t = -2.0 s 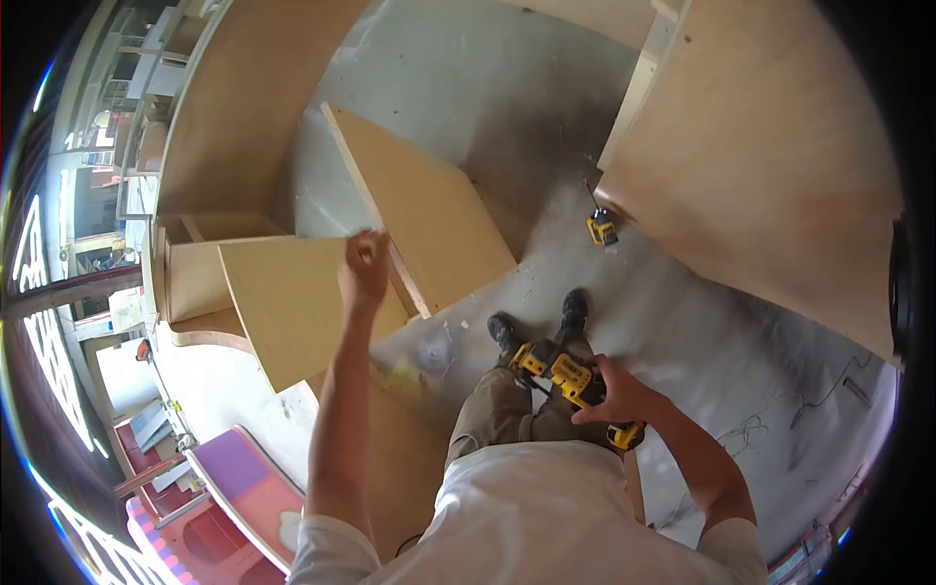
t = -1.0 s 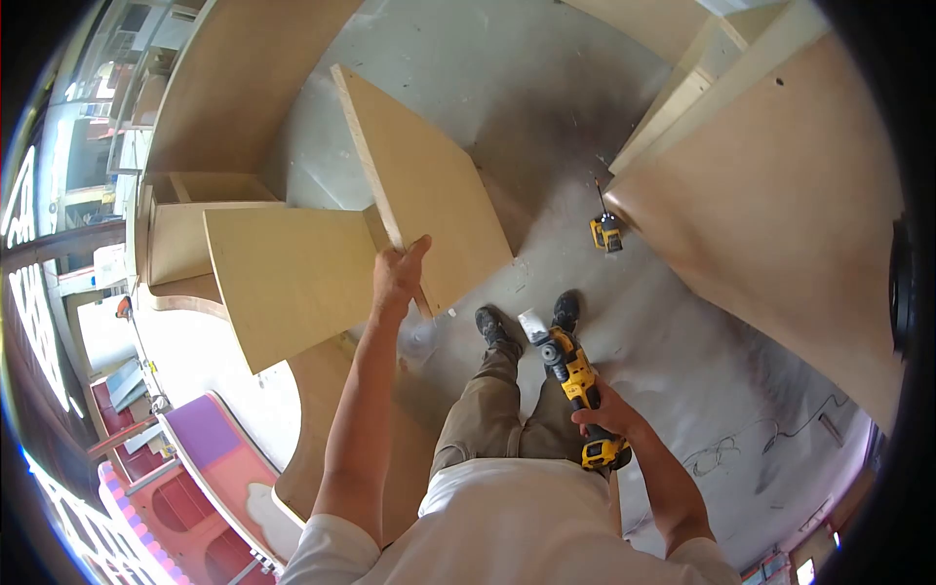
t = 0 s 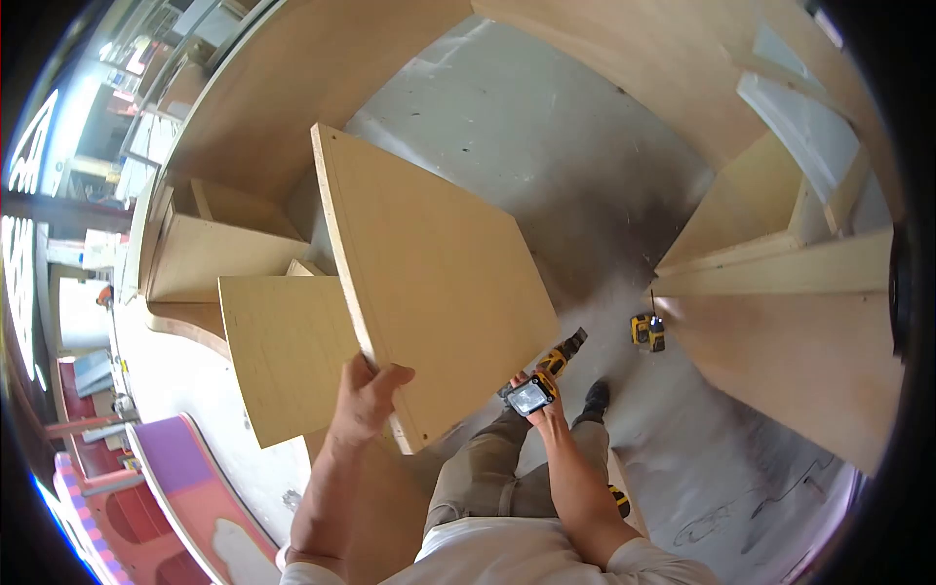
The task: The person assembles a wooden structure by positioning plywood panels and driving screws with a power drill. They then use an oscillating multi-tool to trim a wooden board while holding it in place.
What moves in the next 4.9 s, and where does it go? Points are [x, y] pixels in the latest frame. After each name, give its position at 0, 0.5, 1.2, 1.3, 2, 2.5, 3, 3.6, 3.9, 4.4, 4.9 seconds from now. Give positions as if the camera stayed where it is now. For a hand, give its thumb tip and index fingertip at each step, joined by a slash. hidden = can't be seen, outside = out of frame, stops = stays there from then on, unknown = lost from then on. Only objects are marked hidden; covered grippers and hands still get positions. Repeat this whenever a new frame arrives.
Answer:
U-shaped plywood panel assembly: [417, 285] [374, 273] [427, 257] [434, 242] [483, 200] [460, 269] [421, 299] [422, 326] [427, 331] stops
yellow and black oscillating multi-tool: [547, 370] [522, 243] [563, 170] [572, 159] [595, 208] [571, 365] [498, 471] [481, 461] stops
left hand: [407, 368]/[412, 360] [330, 351]/[335, 336] [391, 369]/[394, 348] [399, 355]/[404, 335] [417, 337]/[419, 329] [393, 386]/[403, 393] [387, 379]/[398, 385] stops
right hand: [541, 366]/[534, 368] [499, 268]/[501, 266] [549, 209]/[555, 198] [559, 200]/[566, 188] [584, 243]/[585, 231] [566, 401]/[577, 379] [490, 498]/[508, 475] [474, 487]/[493, 466] [473, 483]/[491, 464] stops

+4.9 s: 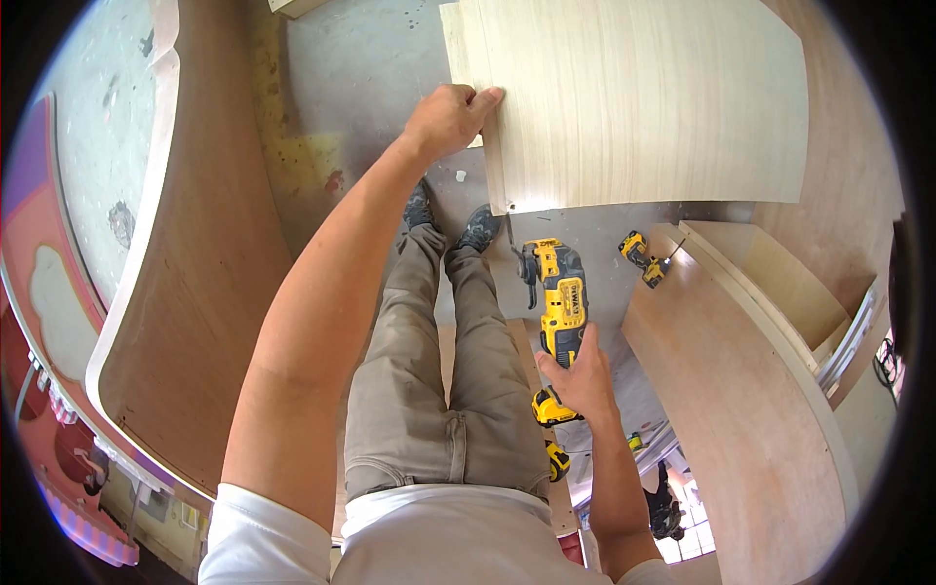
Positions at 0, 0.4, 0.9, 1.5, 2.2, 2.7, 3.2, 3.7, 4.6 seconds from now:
U-shaped plywood panel assembly: [636, 99] [629, 96] [624, 90] [624, 87] [623, 84] [626, 80] [624, 77] [622, 73] [618, 66]

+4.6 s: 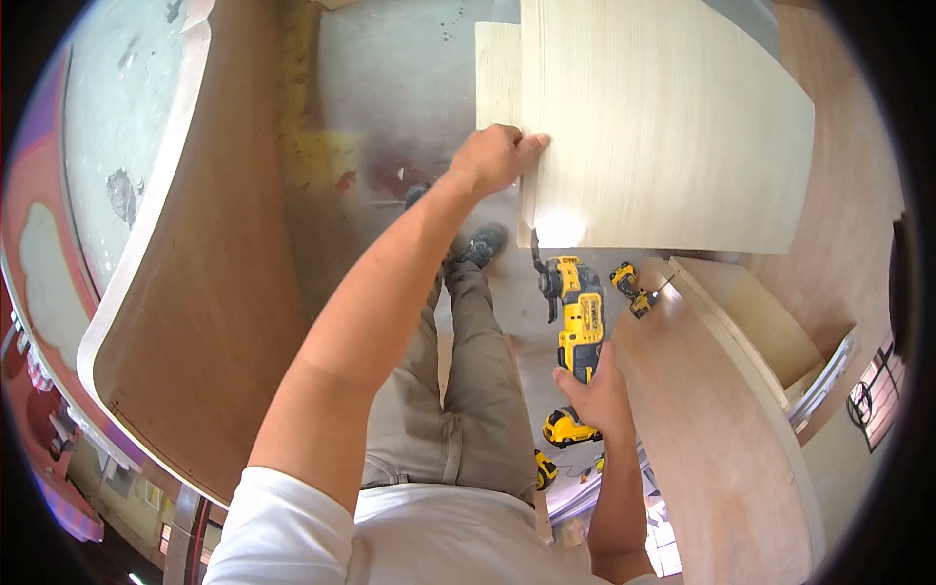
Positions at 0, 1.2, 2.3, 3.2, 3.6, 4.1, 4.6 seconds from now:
U-shaped plywood panel assembly: [658, 129] [662, 128] [658, 119] [653, 114] stops
left hand: [547, 138]/[518, 154] [548, 90]/[520, 113] [546, 89]/[520, 112] stops

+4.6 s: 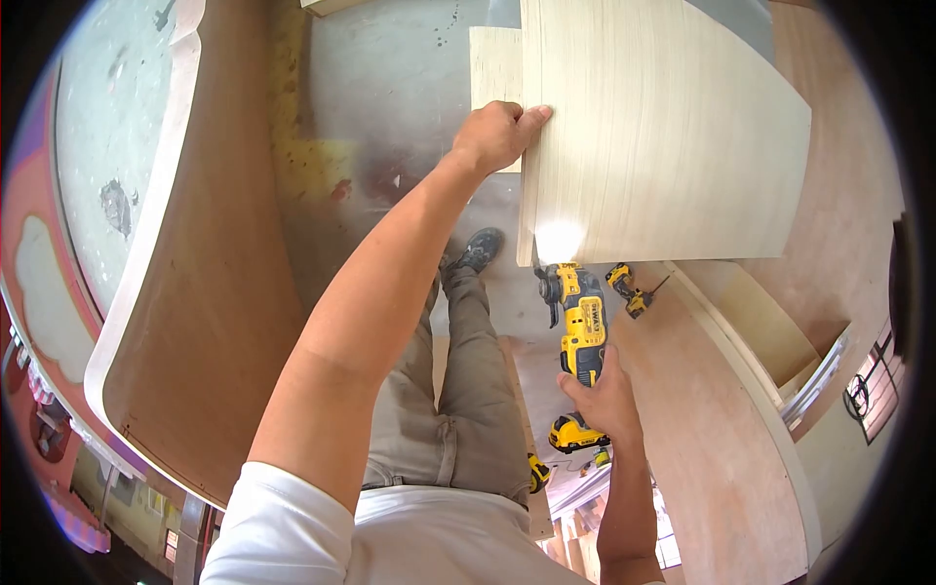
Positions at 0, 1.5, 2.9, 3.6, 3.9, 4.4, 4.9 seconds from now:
U-shaped plywood panel assembly: [657, 135] [660, 137] [679, 134] stops
left hand: [550, 110]/[522, 131] [552, 114]/[526, 134] [549, 28]/[522, 59] [547, 30]/[523, 65] stops
right hand: [564, 376]/[592, 361] [566, 371]/[591, 357] [570, 373]/[615, 325] stops

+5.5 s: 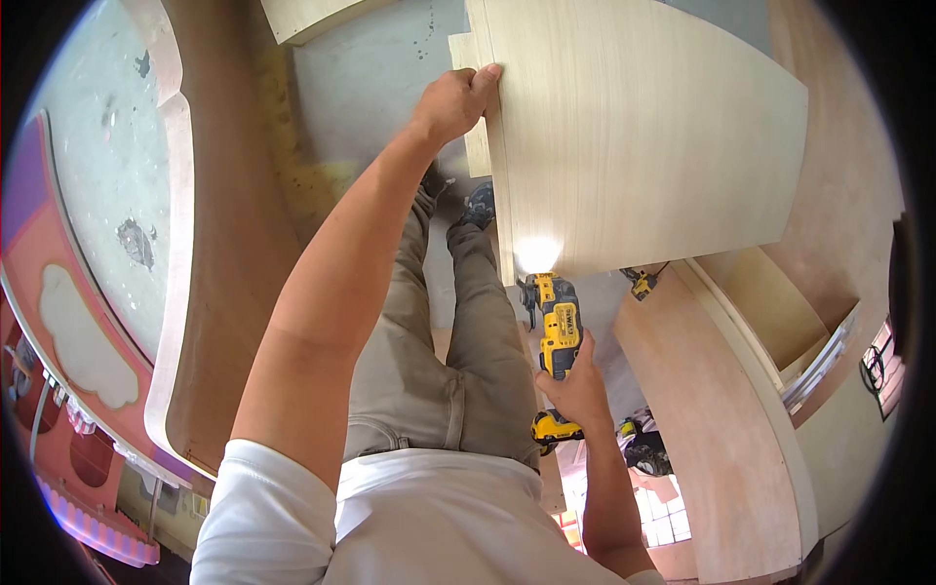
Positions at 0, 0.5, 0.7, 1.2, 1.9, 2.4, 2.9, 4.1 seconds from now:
right hand: [543, 373]/[584, 330] [544, 371]/[585, 327] [542, 373]/[585, 329] [543, 372]/[586, 328] [546, 369]/[590, 323] [545, 369]/[590, 322] [548, 366]/[592, 319] [548, 363]/[593, 313]

